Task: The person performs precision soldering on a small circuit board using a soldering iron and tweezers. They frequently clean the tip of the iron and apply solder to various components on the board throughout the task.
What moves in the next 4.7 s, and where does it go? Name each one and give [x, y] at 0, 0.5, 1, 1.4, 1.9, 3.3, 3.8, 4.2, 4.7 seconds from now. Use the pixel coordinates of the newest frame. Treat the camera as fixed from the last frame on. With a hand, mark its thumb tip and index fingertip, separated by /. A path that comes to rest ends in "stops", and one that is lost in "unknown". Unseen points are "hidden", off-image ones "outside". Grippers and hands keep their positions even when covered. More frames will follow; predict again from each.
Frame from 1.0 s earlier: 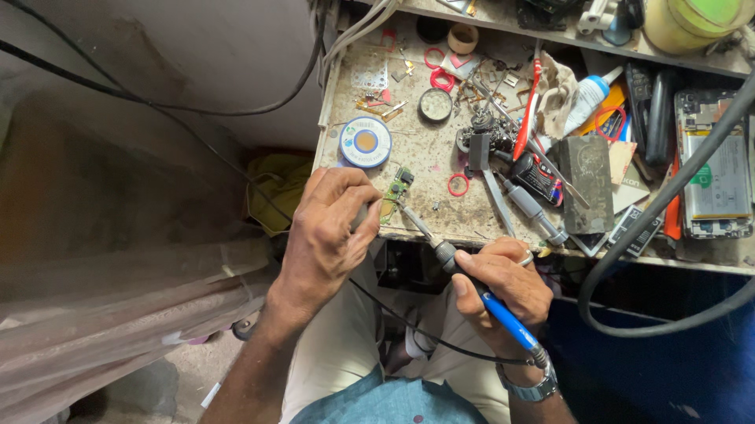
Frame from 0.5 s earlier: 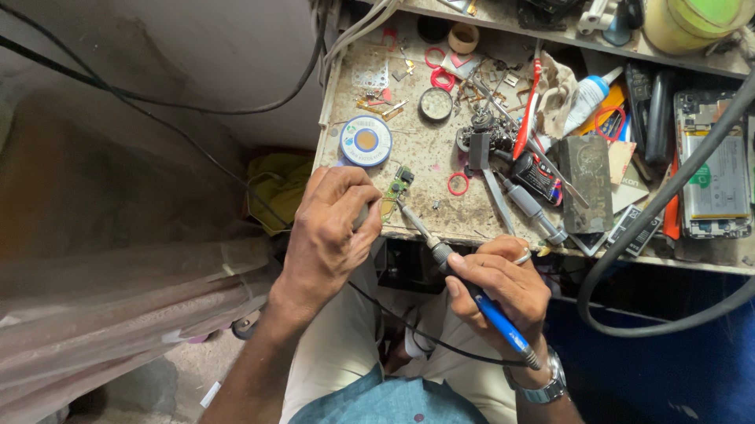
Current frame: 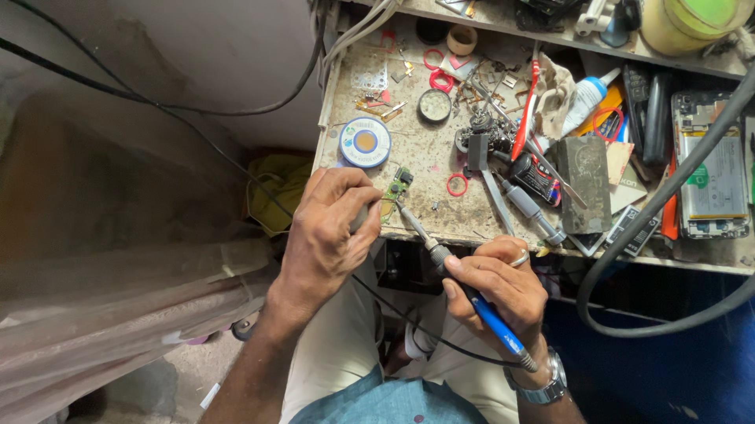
right hand: [446, 280]/[452, 262] [446, 280]/[450, 264] [455, 277]/[463, 258] [464, 277]/[470, 259] [465, 276]/[470, 256] [451, 276]/[457, 258] [452, 276]/[458, 256] [468, 279]/[474, 257] [468, 277]/[472, 256]

